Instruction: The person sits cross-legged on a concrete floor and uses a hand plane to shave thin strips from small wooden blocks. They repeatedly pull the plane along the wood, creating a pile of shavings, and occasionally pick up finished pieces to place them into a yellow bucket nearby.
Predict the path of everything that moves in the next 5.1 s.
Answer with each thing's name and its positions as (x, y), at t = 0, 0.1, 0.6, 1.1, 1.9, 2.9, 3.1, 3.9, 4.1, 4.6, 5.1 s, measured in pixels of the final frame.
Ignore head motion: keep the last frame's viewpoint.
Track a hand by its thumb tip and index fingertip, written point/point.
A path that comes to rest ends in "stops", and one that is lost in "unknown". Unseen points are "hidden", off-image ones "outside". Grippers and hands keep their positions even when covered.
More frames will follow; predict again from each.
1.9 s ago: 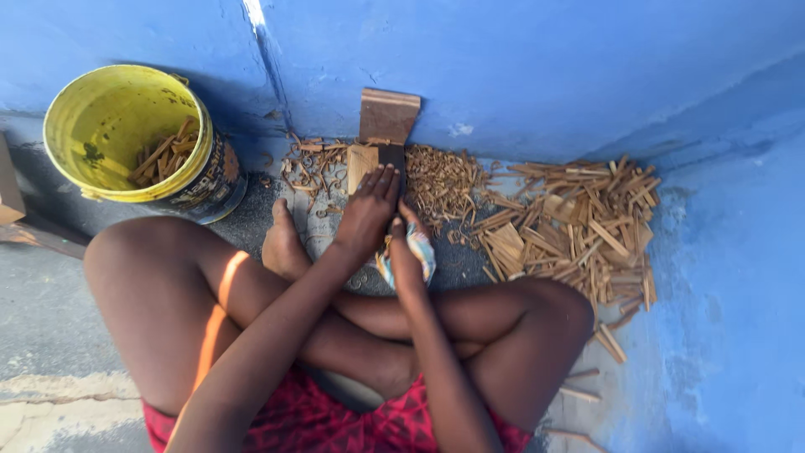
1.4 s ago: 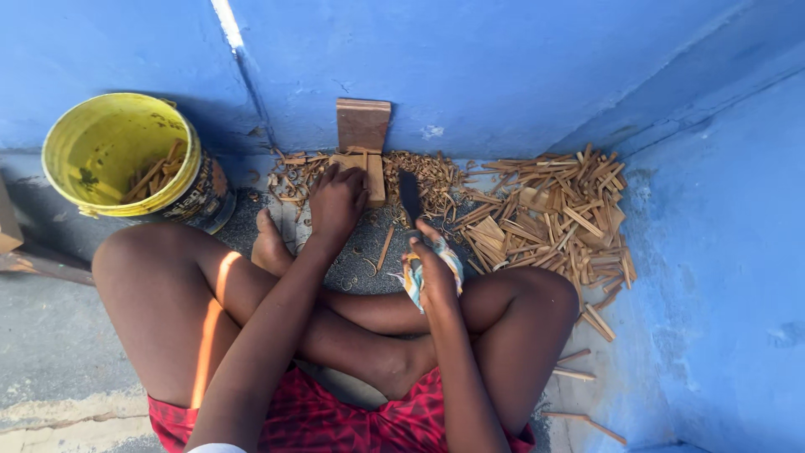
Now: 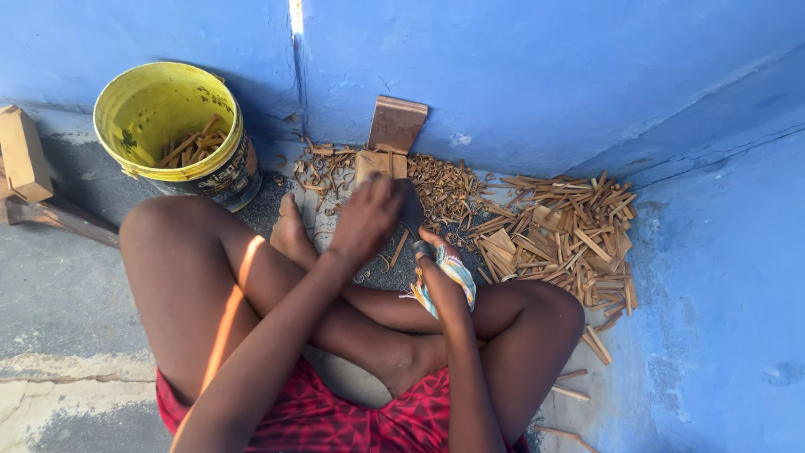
flat chisel with cloth-wrapped handle: (415, 230) (412, 233) (406, 222) (405, 204) (409, 231) (407, 197) (414, 202) (428, 221) (428, 221) (419, 228) (412, 231)
left hand: (391, 221)/(397, 183) (398, 231)/(409, 197) (398, 229)/(406, 190) (397, 212)/(408, 173) (405, 238)/(409, 196) (401, 213)/(416, 166) (403, 215)/(415, 171) (395, 185)/(395, 170) (395, 183)/(394, 168) (389, 187)/(371, 149) (386, 188)/(363, 148)
right hand: (417, 253)/(417, 230) (415, 257)/(417, 234) (406, 252)/(408, 234) (403, 233)/(408, 218) (416, 251)/(416, 237) (405, 221)/(410, 205) (415, 218)/(419, 203) (432, 238)/(433, 217) (433, 238)/(432, 219) (427, 246)/(423, 224) (419, 246)/(417, 228)

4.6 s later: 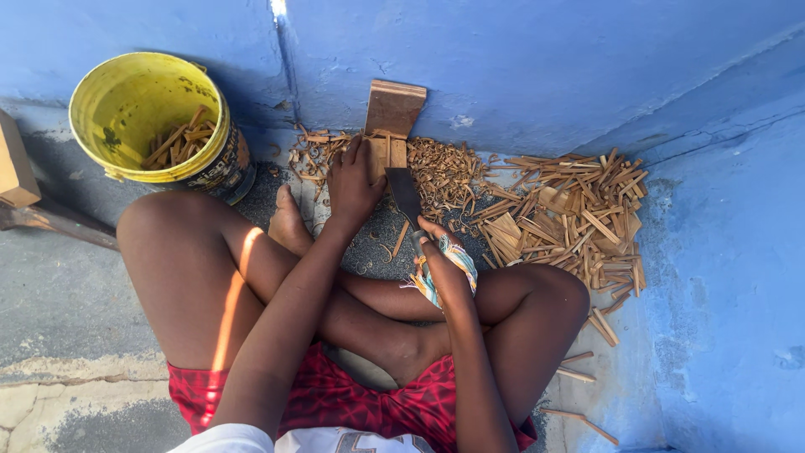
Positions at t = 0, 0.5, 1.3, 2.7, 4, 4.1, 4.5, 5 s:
flat chisel with cloth-wrapped handle: (414, 221) (407, 225) (404, 210) (420, 218) (399, 195) (398, 198) (407, 211) (408, 221)
left hand: (383, 179)/(363, 140) (380, 180)/(354, 139) (390, 216)/(399, 168) (386, 178)/(382, 159) (389, 218)/(393, 160) (391, 218)/(395, 162) (405, 225)/(407, 176) (403, 225)/(407, 188)
right hand: (423, 240)/(418, 218) (415, 241)/(412, 222) (401, 234)/(402, 216) (427, 238)/(423, 219) (398, 216)/(400, 201) (398, 220)/(400, 206) (409, 236)/(408, 219) (413, 241)/(411, 227)

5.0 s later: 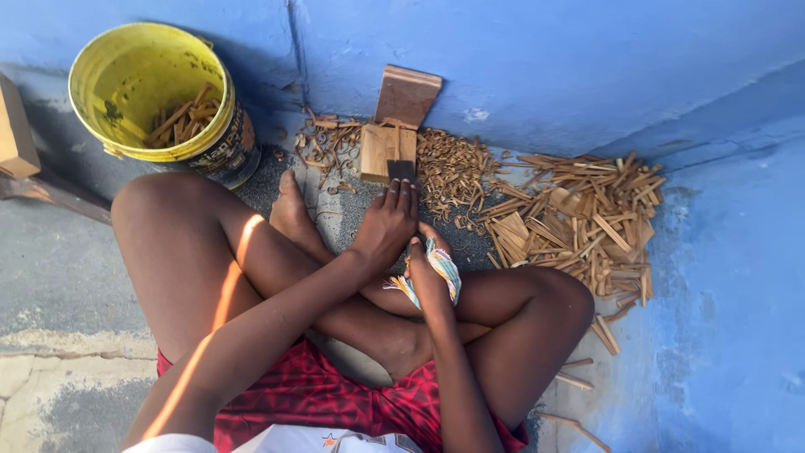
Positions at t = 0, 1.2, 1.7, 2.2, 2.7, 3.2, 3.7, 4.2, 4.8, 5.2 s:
flat chisel with cloth-wrapped handle: (409, 218) (458, 208) (427, 209) (414, 220) (406, 211) (424, 207) (409, 202) (404, 189) (441, 207) (415, 207)
left hand: (403, 222)/(409, 183) (392, 177)/(391, 147) (395, 174)/(395, 149) (393, 170)/(377, 133) (393, 163)/(376, 130) (394, 172)/(376, 129) (389, 167)/(370, 126) (390, 173)/(373, 128) (390, 166)/(400, 145) (392, 167)/(396, 144)
right hand: (413, 239)/(412, 224) (461, 228)/(462, 208) (433, 230)/(432, 209) (421, 242)/(418, 219) (410, 228)/(410, 208) (430, 227)/(431, 209) (417, 224)/(413, 203) (413, 204)/(408, 185) (440, 225)/(444, 205) (418, 229)/(420, 205)

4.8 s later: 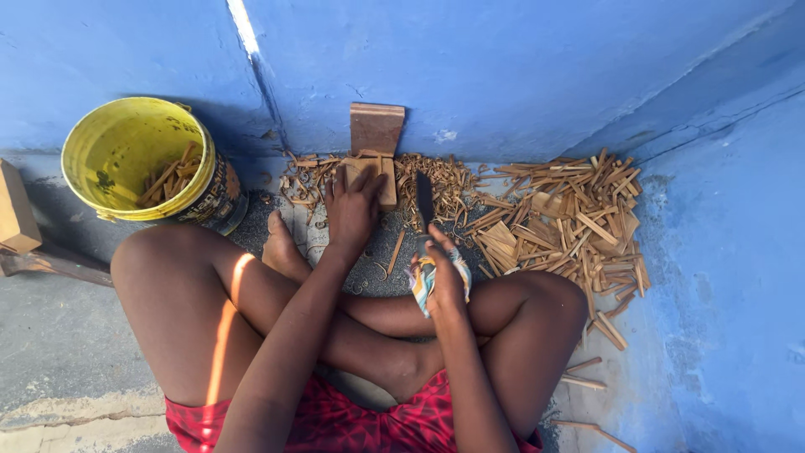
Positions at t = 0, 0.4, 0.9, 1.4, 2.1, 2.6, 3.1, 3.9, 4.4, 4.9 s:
flat chisel with cloth-wrapped handle: (428, 226) (403, 228) (420, 230) (407, 234) (408, 235) (407, 232) (413, 233) (390, 239) (386, 234) (383, 212)
thin wooden stick: (380, 171) (379, 168) (377, 184) (374, 143) (354, 173) (372, 170) (369, 179) (378, 172) (377, 169) hidden
left hand: (377, 192)/(384, 173) (378, 194)/(380, 172) (365, 194)/(365, 175) (370, 171)/(379, 154) (352, 191)/(348, 180) (367, 179)/(361, 178) (360, 196)/(358, 175) (368, 192)/(354, 169) stops
right hand: (428, 244)/(431, 225) (406, 249)/(407, 227) (423, 246)/(424, 228) (412, 250)/(411, 232) (410, 256)/(414, 236) (410, 252)/(413, 230) (416, 254)/(420, 233) (396, 263)/(396, 239) (392, 257)/(391, 235) (388, 230)/(388, 208)

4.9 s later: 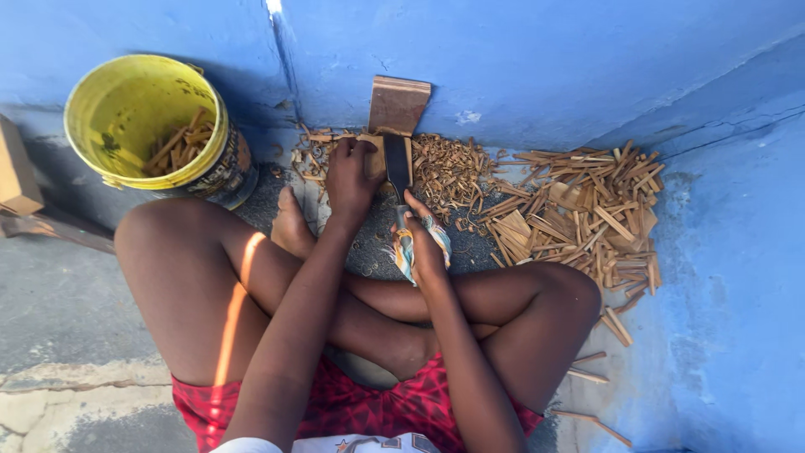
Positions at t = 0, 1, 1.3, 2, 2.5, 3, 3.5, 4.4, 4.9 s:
flat chisel with cloth-wrapped handle: (401, 195) (404, 190) (436, 202) (416, 201) (407, 204) (408, 205) (409, 209) (402, 203) (400, 203)
thin wooden stick: hidden hidden (395, 161) (397, 122) hidden hidden hidden hidden hidden
left hand: (385, 174)/(373, 150) (386, 177)/(376, 150) (386, 177)/(379, 147) (374, 140)/(385, 120) (234, 96)/(227, 95) (244, 136)/(234, 115) (500, 215)/(504, 212) (502, 212)/(499, 209) (510, 191)/(521, 183)
right hand: (406, 214)/(406, 191) (410, 211)/(408, 188) (442, 225)/(439, 198) (422, 226)/(421, 203) (409, 225)/(411, 202) (398, 229)/(408, 202) (396, 233)/(408, 207) (391, 226)/(404, 204) (399, 234)/(409, 208)

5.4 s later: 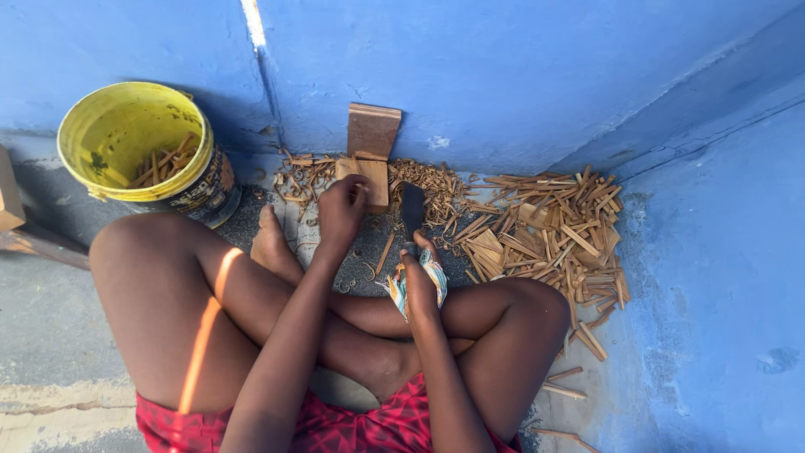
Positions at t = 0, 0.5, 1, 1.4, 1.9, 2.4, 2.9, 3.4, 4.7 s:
flat chisel with cloth-wrapped handle: (410, 234) (403, 234) (403, 234) (404, 233) (395, 235) (378, 245) (379, 249) (378, 215) (386, 244)
thin pointed wooden stick: (360, 174) (368, 177) (340, 163) (367, 174) (363, 176) (367, 177) (367, 177) hidden (361, 178)
left hand: (361, 190)/(362, 180) (368, 204)/(373, 196) (336, 191)/(340, 177) (364, 201)/(369, 195) (359, 204)/(342, 164) (362, 243)/(369, 205) (371, 263)/(374, 214) (369, 222)/(379, 175) (357, 205)/(346, 173)
right hand: (403, 253)/(413, 232) (397, 253)/(406, 232) (398, 252)/(406, 230) (398, 253)/(407, 230) (394, 256)/(398, 232) (384, 266)/(382, 243) (378, 278)/(378, 260) (381, 233)/(384, 214) (391, 263)/(391, 242)

